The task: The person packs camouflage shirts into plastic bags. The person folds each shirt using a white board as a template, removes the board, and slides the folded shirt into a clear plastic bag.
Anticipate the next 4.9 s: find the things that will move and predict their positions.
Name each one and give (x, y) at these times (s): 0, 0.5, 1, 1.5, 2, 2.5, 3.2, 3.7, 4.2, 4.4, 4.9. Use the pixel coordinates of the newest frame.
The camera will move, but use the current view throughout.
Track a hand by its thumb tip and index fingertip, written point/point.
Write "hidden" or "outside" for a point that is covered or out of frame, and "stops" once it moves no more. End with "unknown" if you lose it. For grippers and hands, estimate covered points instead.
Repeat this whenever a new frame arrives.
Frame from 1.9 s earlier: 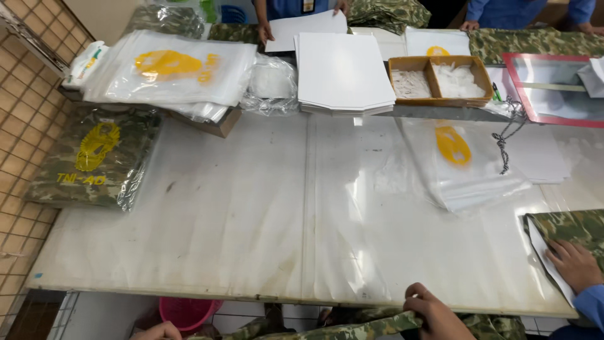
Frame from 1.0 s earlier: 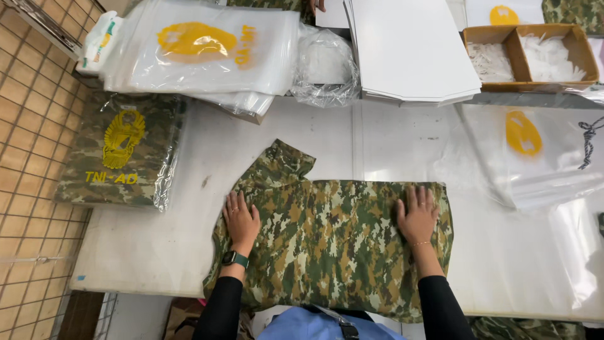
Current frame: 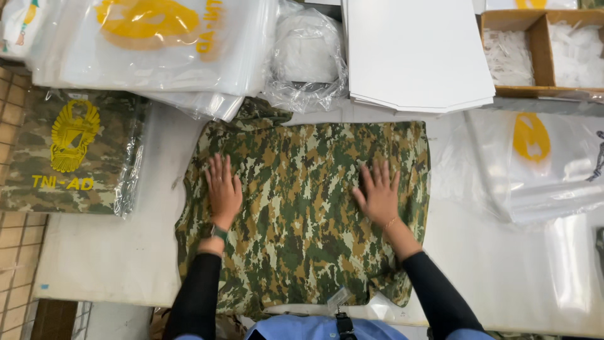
camouflage T-shirt: (304, 210) (303, 219) (305, 226) (300, 243) stops
white folding board: (417, 45) (417, 45) (417, 45) (417, 45) (417, 45) (414, 38) (333, 195) (285, 240) (244, 209) stops
left hand: (239, 179)/(232, 159) (207, 284)/(196, 270) (217, 291)/(206, 273) (250, 309)/(257, 301) (246, 303)/(251, 293) (242, 307)/(246, 298) (250, 294)/(265, 259) (215, 252)/(214, 241) (175, 240)/(159, 235) (175, 250)/(167, 242) (176, 251)/(170, 245)
right hand: (351, 192)/(360, 169) (404, 286)/(414, 291) (423, 291)/(433, 269) (408, 210)/(409, 210) (418, 109)/(421, 84) (419, 109)/(421, 102) (283, 276)/(274, 264) (344, 241)/(356, 224) (301, 218)/(309, 208) stops

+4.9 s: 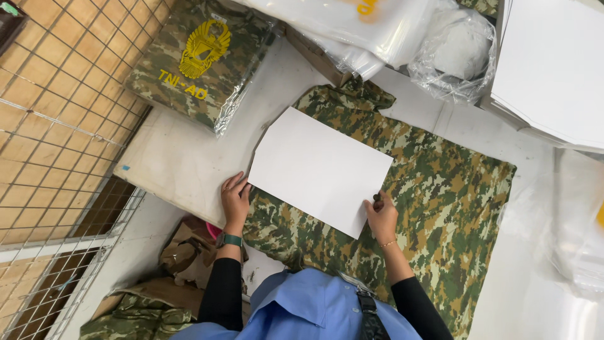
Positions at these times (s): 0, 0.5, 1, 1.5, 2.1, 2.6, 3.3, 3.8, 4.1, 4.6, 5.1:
camouflage T-shirt: (387, 203) (387, 203) (387, 203) (387, 203) (389, 201) (394, 189) (395, 216) (384, 224) (384, 227) (379, 238) (378, 241)
white folding board: (319, 170) (321, 170) (320, 168) (318, 163) (318, 163) (318, 163) (309, 182) (317, 189) (317, 189) (265, 183) (274, 164)
left hand: (250, 184)/(247, 177) (250, 181)/(249, 177) (251, 183)/(250, 180) (238, 213)/(232, 203) (277, 225)/(278, 225) (351, 180)/(342, 172) (340, 210)/(347, 195) (360, 131)/(359, 120) (364, 130)/(351, 121) (290, 229)/(306, 231) (296, 231)/(308, 235)
right hand: (367, 203)/(380, 193) (367, 206)/(382, 193) (364, 207)/(378, 195) (434, 260)/(445, 251) (482, 306)/(489, 294) (498, 246)/(484, 243) (446, 266)/(463, 250) (468, 217)/(479, 208) (479, 216)/(486, 209) (481, 286)/(478, 271) (462, 243)/(475, 232)

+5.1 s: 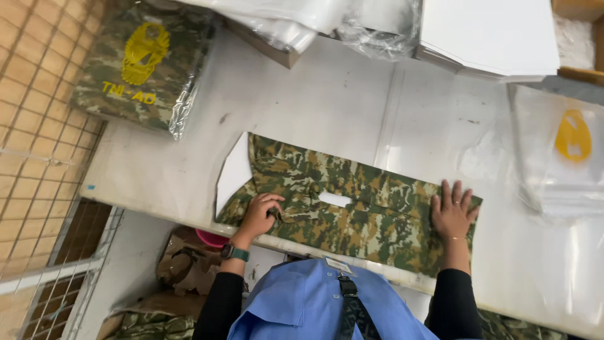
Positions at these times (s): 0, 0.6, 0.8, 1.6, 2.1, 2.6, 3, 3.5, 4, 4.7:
camouflage T-shirt: (349, 208) (342, 209) (342, 206) (345, 204) (340, 201) (339, 202) (337, 205) (328, 206) stops
small clear plastic clip: hidden hidden hidden hidden (388, 7) (347, 45) (302, 87) (247, 172) (245, 172) (241, 175)
left hand: (268, 214)/(280, 215) (251, 181)/(247, 182) (248, 174)/(247, 173) (252, 171)/(245, 166) (252, 172)/(253, 166) (249, 169)/(253, 170) (247, 175)/(251, 169) (250, 178)/(248, 172) (249, 180)/(245, 174) (246, 180)/(248, 168)
right hand: (434, 195)/(445, 183) (254, 185)/(255, 186) (252, 185)/(254, 186) (308, 104)/(305, 100) (384, 13)/(385, 8) (392, 12)/(389, 15) (286, 80)/(279, 79) (252, 172)/(252, 172) (251, 172)/(252, 173) (259, 186)/(250, 172)

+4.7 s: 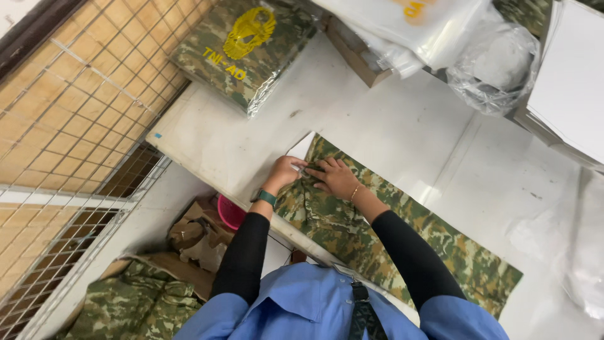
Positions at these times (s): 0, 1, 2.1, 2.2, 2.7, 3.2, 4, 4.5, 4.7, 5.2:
camouflage T-shirt: (377, 231) (385, 231) (348, 207) (360, 209) (386, 234) (386, 233) (387, 227) stops
white folding board: (302, 147) (302, 147) (306, 165) (331, 153) (423, 179) (423, 178) (428, 174) stops
clear plastic bag with yellow emblem: outside outside outside outside outside outside outside outside outside (428, 201)
left hand: (301, 177)/(306, 166) (385, 234)/(386, 227) (314, 219)/(313, 221) (319, 206)/(318, 211) (386, 178)/(374, 177) (395, 163)/(386, 159) (436, 213)/(452, 194) (435, 210)/(449, 193) (436, 210)/(448, 194) (396, 223)/(393, 195)
right hand: (315, 186)/(310, 171) (510, 289)/(501, 280) (407, 206)/(419, 209) (421, 234)/(429, 236) (456, 231)/(446, 240) (457, 208)/(469, 207) outside outside outside (383, 254)/(381, 244)

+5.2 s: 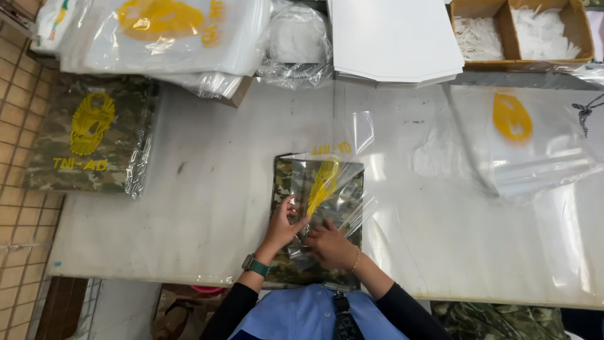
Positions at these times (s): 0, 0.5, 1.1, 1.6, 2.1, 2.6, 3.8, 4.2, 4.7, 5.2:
camouflage T-shirt: (317, 219) (317, 219) (317, 219) (317, 219) (317, 219) (317, 219) (405, 240) (367, 237) (365, 217) (359, 214)
white folding board: (319, 156) (319, 156) (319, 156) (319, 156) (319, 156) (319, 156) (480, 262) (437, 235) (426, 248) (411, 248)
clear plastic bag with yellow emblem: (326, 184) (309, 189) (303, 194) (304, 197) (298, 194) (288, 192) (263, 162) (262, 163) stops
left hand: (308, 220)/(295, 196) (296, 234)/(284, 215) (343, 246)/(340, 227) (325, 223)/(321, 228) (306, 244)/(311, 236) (275, 267)/(288, 242) (285, 209)/(296, 196) (291, 219)/(303, 201) (285, 234)/(282, 230) (293, 236)/(293, 240)
right hand: (312, 255)/(306, 247) (357, 217)/(368, 210) (336, 228)/(344, 221) (346, 236)/(347, 223) (368, 230)/(363, 215) (351, 240)/(342, 234) (450, 272)/(457, 261) (418, 250)/(424, 239) (319, 254)/(320, 238) (306, 241)/(301, 233)

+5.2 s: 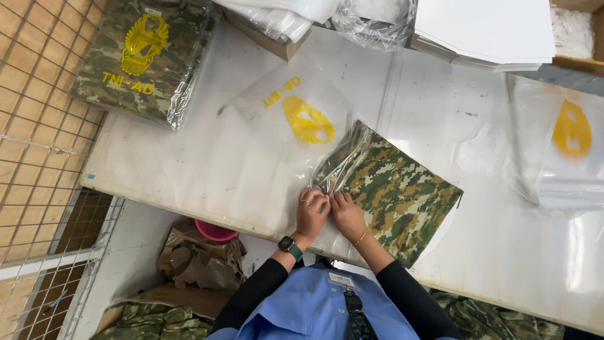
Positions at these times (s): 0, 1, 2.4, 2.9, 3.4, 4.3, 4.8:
camouflage T-shirt: (387, 194) (349, 200) (380, 190) (343, 212) (340, 199) (144, 50) (139, 49)
clear plastic bag with yellow emblem: (307, 123) (369, 138) (388, 189) (345, 203) (341, 186) (136, 38) (133, 33)
left hand: (325, 196)/(324, 200) (307, 185)/(306, 188) (272, 143)/(275, 150) (314, 115)/(317, 94) (296, 217)/(287, 208) (108, 66)/(98, 50) (126, 69)/(120, 49)
right hand: (333, 206)/(330, 196) (396, 219)/(393, 207) (534, 202)/(531, 196) (426, 132)/(422, 125) (375, 204)/(382, 195) (185, 61)/(195, 53) (172, 48)/(188, 27)

